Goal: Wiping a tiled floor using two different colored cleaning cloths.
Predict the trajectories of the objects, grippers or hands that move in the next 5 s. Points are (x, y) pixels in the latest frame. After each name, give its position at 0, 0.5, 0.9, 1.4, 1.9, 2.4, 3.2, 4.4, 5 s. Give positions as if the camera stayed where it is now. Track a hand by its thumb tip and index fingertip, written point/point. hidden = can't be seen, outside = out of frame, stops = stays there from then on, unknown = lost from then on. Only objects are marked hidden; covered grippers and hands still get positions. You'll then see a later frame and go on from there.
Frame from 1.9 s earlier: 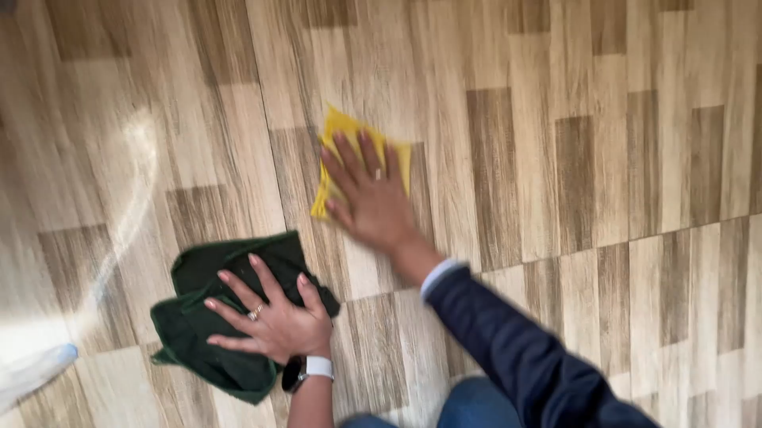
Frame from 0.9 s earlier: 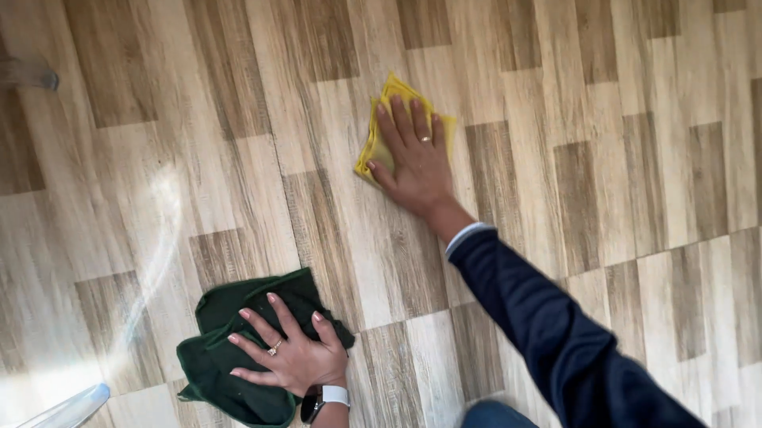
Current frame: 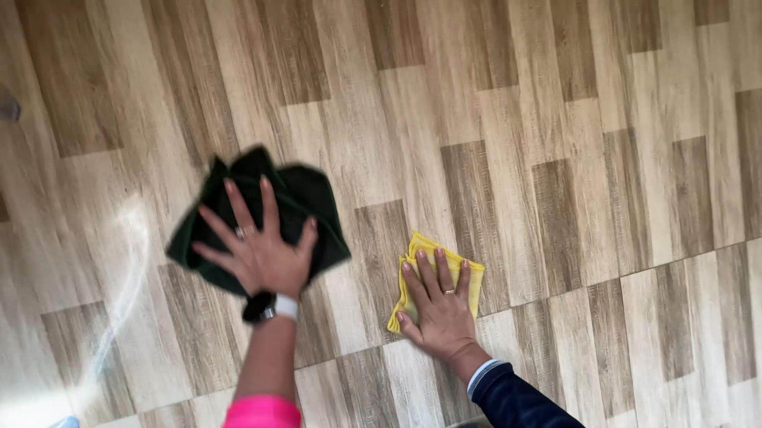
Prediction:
yellow cleaning cloth: (436, 285) (441, 287) (402, 284) (368, 195) (341, 231) (545, 250) (372, 159) (282, 236) (253, 209)
dark green cleaning cloth: (257, 221) (328, 340) (312, 342) (316, 339) (304, 345) (314, 347) (311, 351) (307, 336) (310, 330)
left hand: (316, 218)/(264, 179) (375, 336)/(318, 315) (351, 331)/(294, 321) (346, 332)/(296, 318) (346, 333)/(297, 316) (345, 336)/(297, 319) (344, 334)/(298, 318) (343, 328)/(300, 312) (345, 329)/(302, 312)
right hand: (398, 312)/(405, 262) (403, 311)/(412, 264) (367, 301)/(379, 260) (343, 219)/(350, 171) (309, 254)/(315, 208) (517, 254)/(552, 226) (343, 183)/(348, 137) (282, 271)/(244, 250) (251, 243)/(219, 215)

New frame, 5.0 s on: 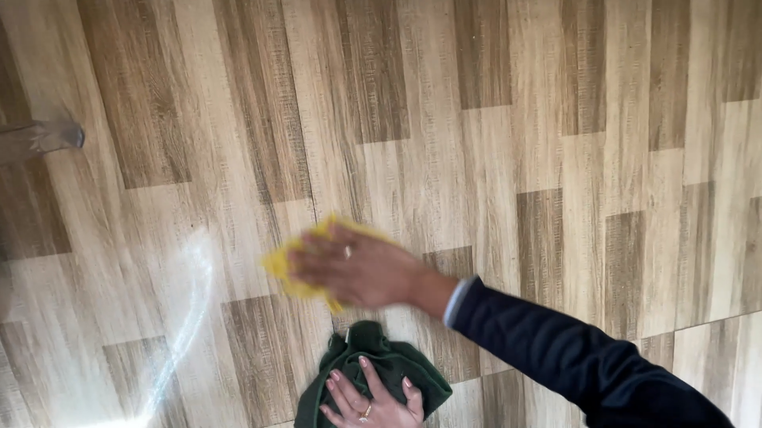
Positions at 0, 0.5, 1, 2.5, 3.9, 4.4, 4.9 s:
yellow cleaning cloth: (324, 259) (371, 40) (546, 55) (515, 156) (567, 323) stops
dark green cleaning cloth: (370, 380) (377, 374) hidden (374, 389) (385, 400) (425, 343) (501, 233)
right hand: (322, 298)/(289, 265) (346, 65)/(342, 14) (516, 64)/(544, 18) (484, 183)/(487, 135) (554, 356)/(539, 315) (557, 354)/(543, 317) (564, 351)/(541, 317)

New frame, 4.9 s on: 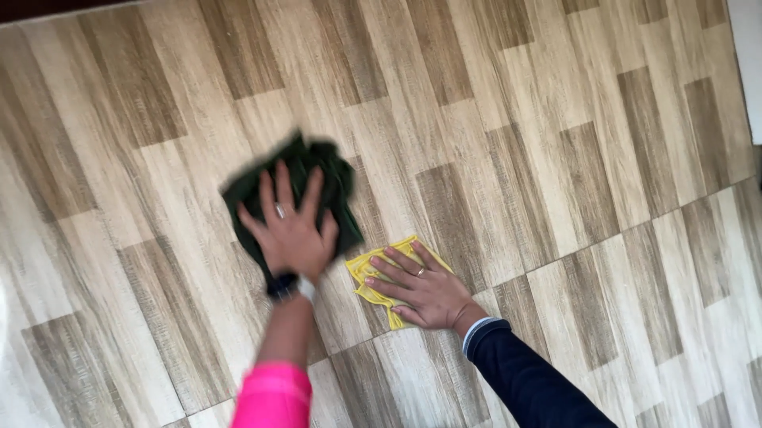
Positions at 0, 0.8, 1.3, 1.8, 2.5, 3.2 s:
yellow cleaning cloth: (394, 278) (398, 277) (406, 275) (350, 120) (400, 226) (405, 265)
dark green cleaning cloth: (293, 204) (302, 201) (313, 302) stops
left hand: (330, 216)/(320, 175) (338, 207)/(324, 165) (348, 304)/(326, 268) stops
right hand: (390, 309)/(364, 281) (392, 305)/(367, 274) (391, 307)/(368, 274) (330, 145)/(324, 103) (365, 241)/(384, 200) (369, 285)/(382, 237)

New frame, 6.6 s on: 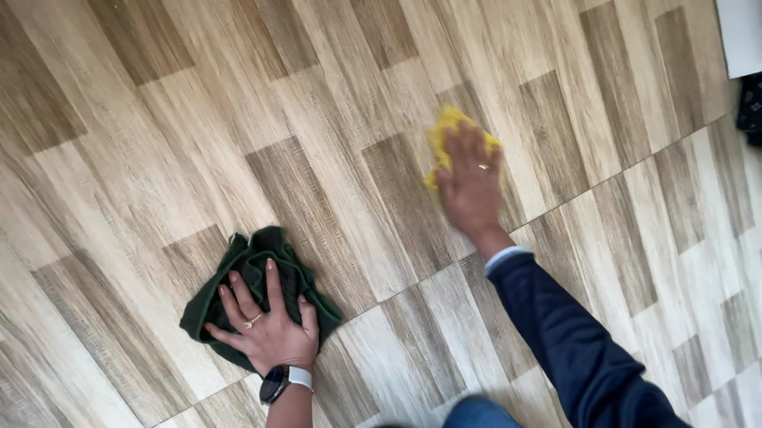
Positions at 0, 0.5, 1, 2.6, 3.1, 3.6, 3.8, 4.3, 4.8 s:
yellow cleaning cloth: (462, 151) (340, 195) (140, 19) (332, 44) (520, 166) (530, 151) (496, 99) outside outside
dark green cleaning cloth: (258, 298) (259, 296) (260, 290) (268, 280) (308, 252) (359, 67) (358, 69) (357, 67) (363, 60)
left hand: (302, 299)/(271, 267) (303, 296)/(272, 266) (304, 299)/(276, 272) (306, 295)/(274, 269) (371, 265)/(340, 222) (398, 77)/(360, 39) (396, 76)/(359, 41) (390, 81)/(354, 47) (397, 73)/(357, 42)
right hand: (439, 175)/(448, 136) (300, 223)/(327, 167) (127, 52)/(94, 7) (305, 75)/(326, 25) (494, 168)/(531, 141) (494, 160)/(535, 137) (455, 93)/(502, 82) outside outside

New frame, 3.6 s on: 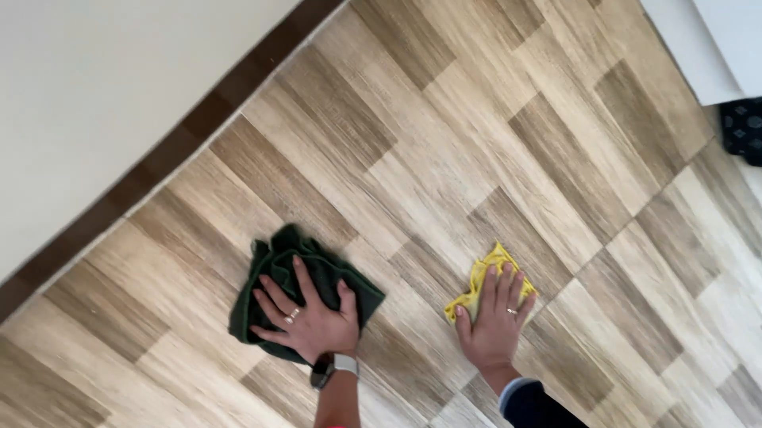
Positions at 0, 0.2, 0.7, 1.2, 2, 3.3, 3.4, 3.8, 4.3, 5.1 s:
yellow cleaning cloth: (492, 288) (440, 264) (300, 99) (280, 133) (329, 163) (548, 232) (547, 232) (547, 235) (548, 250) (366, 143)
dark green cleaning cloth: (301, 294) (302, 292) (301, 289) (303, 285) (308, 284) (310, 282) (308, 281) (312, 288) (404, 351) (398, 348)
left hand: (340, 281)/(295, 262) (339, 278)/(295, 259) (336, 283)/(293, 265) (338, 278)/(294, 262) (348, 281)/(298, 262) (341, 275)/(298, 257) (342, 274)/(297, 257) (351, 281)/(308, 266) (434, 331)/(394, 318) (429, 330)/(392, 317)
right hand: (459, 306)/(494, 269) (398, 275)/(443, 236) (283, 125)/(268, 88) (262, 165)/(241, 125) (308, 193)/(320, 150) (522, 233)/(560, 213) (522, 234)/(560, 213) (519, 234)/(558, 212) (514, 238)/(558, 218) (351, 175)/(331, 137)

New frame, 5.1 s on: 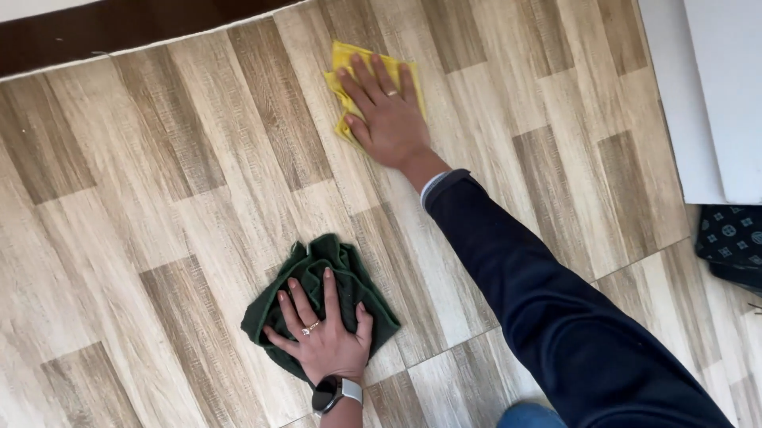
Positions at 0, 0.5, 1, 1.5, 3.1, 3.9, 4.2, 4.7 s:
yellow cleaning cloth: (374, 93) (412, 220) (449, 313) (464, 297) (540, 244) (600, 216) (517, 206) outside
dark green cleaning cloth: (319, 307) (315, 307) (316, 307) (319, 305) (323, 305) (414, 126) (414, 116) (414, 112)
left hand: (359, 302)/(327, 272) (352, 306)/(327, 273) (350, 309)/(328, 272) (351, 307)/(329, 271) (357, 305)/(326, 271) (451, 126)/(408, 98) (444, 112)/(399, 91) (444, 111)/(395, 93)
right hand: (347, 117)/(344, 73) (419, 255)/(389, 232) (459, 333)/(425, 320) (462, 319)/(434, 291) (508, 261)/(523, 221) (564, 229)/(588, 194) (490, 218)/(494, 187) (428, 28)/outside

